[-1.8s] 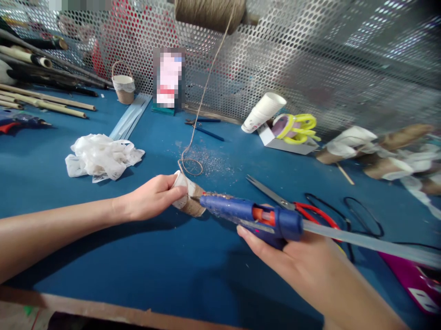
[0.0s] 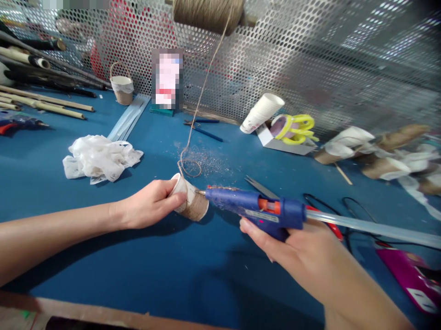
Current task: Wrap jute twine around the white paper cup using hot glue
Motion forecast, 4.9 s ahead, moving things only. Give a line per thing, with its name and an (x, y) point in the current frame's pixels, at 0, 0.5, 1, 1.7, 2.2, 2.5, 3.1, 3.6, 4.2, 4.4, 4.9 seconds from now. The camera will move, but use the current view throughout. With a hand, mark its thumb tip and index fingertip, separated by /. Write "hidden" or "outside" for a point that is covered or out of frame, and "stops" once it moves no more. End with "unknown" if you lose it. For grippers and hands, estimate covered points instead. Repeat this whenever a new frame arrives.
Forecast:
blue hot glue gun: (260, 209) (260, 211) (258, 215) (255, 218) (256, 214) (260, 206) (262, 203) (262, 214) (261, 208) (258, 214) (258, 215)
right hand: (247, 221)/(243, 233) (246, 223)/(247, 236) (245, 228)/(241, 236) (243, 233)/(236, 233) (244, 228)/(240, 233) (248, 216)/(250, 233) (253, 217)/(270, 246) (248, 225)/(253, 244) (248, 218)/(250, 234) (245, 226)/(243, 238) (244, 228)/(240, 233)

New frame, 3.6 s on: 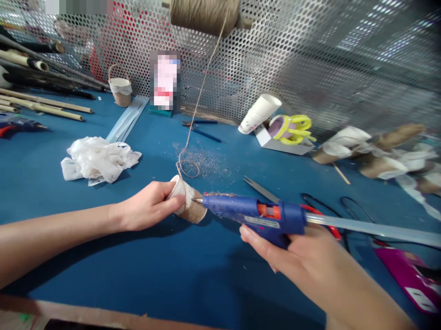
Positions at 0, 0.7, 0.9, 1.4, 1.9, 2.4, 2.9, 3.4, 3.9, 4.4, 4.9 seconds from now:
white paper cup partly wrapped in twine: (188, 201) (189, 200) (188, 198) (187, 199) (188, 201) (189, 202) (190, 205) (191, 208) (191, 208) (194, 211) (196, 209)
blue hot glue gun: (258, 214) (257, 209) (254, 214) (254, 215) (254, 202) (258, 186) (254, 155) (255, 161) stops
jute twine strand: (185, 150) (185, 150) (185, 150) (185, 150) (185, 150) (185, 150) (185, 150) (183, 154) (206, 153) (202, 155) (201, 156)
left hand: (186, 199)/(184, 211) (185, 200)/(185, 210) (185, 196)/(190, 202) (185, 194)/(188, 203) (185, 201)/(184, 212) (186, 203)/(184, 212) (186, 202)/(182, 215) (186, 208)/(179, 220) (188, 197)/(195, 205) (188, 204)/(198, 209) (187, 206)/(186, 216)
right hand: (245, 225)/(250, 244) (245, 219)/(247, 235) (242, 227)/(240, 239) (241, 229)/(237, 234) (243, 213)/(271, 249) (239, 202)/(252, 223) (253, 159)/(256, 159) (183, 164)/(177, 188) (209, 169)/(200, 173) (202, 170)/(195, 176) (194, 175)/(189, 181)

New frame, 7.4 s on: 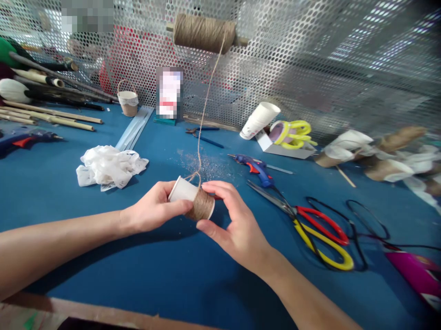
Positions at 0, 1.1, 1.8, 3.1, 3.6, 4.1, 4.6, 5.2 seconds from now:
white paper cup partly wrapped in twine: (192, 200) (202, 241) (194, 210) (194, 198) stops
blue hot glue gun: (255, 166) (255, 166) (255, 166) (270, 179) (256, 202) (254, 208) (255, 213) (255, 217)
jute twine strand: (199, 158) (197, 158) (185, 161) (188, 154) stops
left hand: (194, 205)/(194, 202) (199, 254)/(207, 256) (197, 215)/(190, 213) (189, 206)/(190, 208) (197, 201)/(185, 207) (191, 200)/(190, 205) (191, 199)/(195, 203) (190, 201)/(200, 201)
right hand: (197, 223)/(203, 190) (195, 128)/(190, 129) (190, 191)/(193, 193) (253, 195)/(254, 201) (237, 214)/(253, 235) (238, 218)/(235, 221) (240, 223)/(241, 230) (241, 229)/(237, 230)

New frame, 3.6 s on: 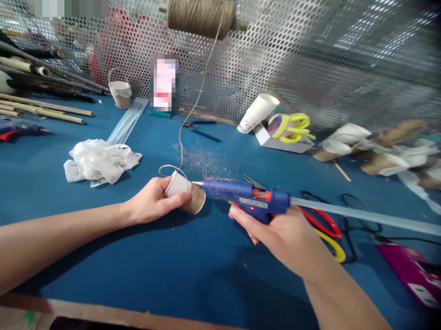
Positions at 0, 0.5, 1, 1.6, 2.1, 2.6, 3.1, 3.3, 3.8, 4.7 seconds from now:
blue hot glue gun: (250, 197) (247, 203) (248, 208) (247, 213) (248, 212) (245, 217) (250, 209) (250, 206) (251, 209) (253, 209)
left hand: (190, 196)/(178, 203) (184, 195)/(184, 201) (184, 194)/(189, 199) (183, 196)/(194, 196) (182, 199)/(191, 199) (183, 198)/(200, 195) (180, 199)/(185, 203) (180, 200)/(186, 203) (181, 201)/(186, 206) (182, 202)/(187, 208)
right hand: (231, 209)/(246, 230) (231, 213)/(228, 216) (233, 219)/(235, 225) (234, 224)/(230, 226) (235, 225)/(230, 226) (232, 229)/(229, 226) (239, 220)/(239, 230) (237, 216)/(249, 240) (240, 219)/(263, 253) (238, 220)/(235, 226)

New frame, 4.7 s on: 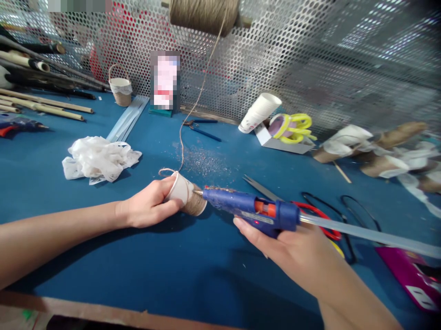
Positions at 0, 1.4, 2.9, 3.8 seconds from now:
blue hot glue gun: (254, 210) (250, 215) (247, 197) (252, 214)
left hand: (182, 201)/(187, 207) (184, 197)/(200, 193) (182, 203)/(185, 207) (185, 198)/(200, 194)
right hand: (239, 220)/(235, 226) (239, 226)/(235, 229) (232, 208)/(260, 239) (238, 226)/(236, 233)

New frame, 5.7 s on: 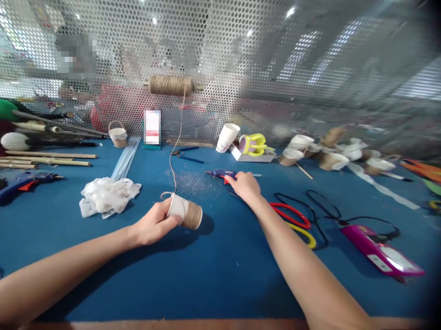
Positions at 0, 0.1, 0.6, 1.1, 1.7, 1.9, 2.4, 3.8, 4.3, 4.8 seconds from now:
white paper cup partly wrapped in twine: hidden (185, 212) (192, 230) (189, 226) (191, 227) (190, 227) (190, 227) (183, 213) (193, 228) (192, 227)
jute twine strand: (171, 164) (171, 164) (173, 179) (184, 181) (182, 183) (180, 184) (180, 184) (179, 178) (181, 189) (180, 189)
right hand: (225, 176)/(227, 173) (215, 176)/(217, 176) (180, 199)/(177, 204) (196, 191)/(198, 197) (191, 194)/(195, 202) (188, 198)/(193, 206) (183, 202)/(194, 212) (191, 227)/(190, 206) (192, 213)/(194, 217) (191, 213)/(196, 217)

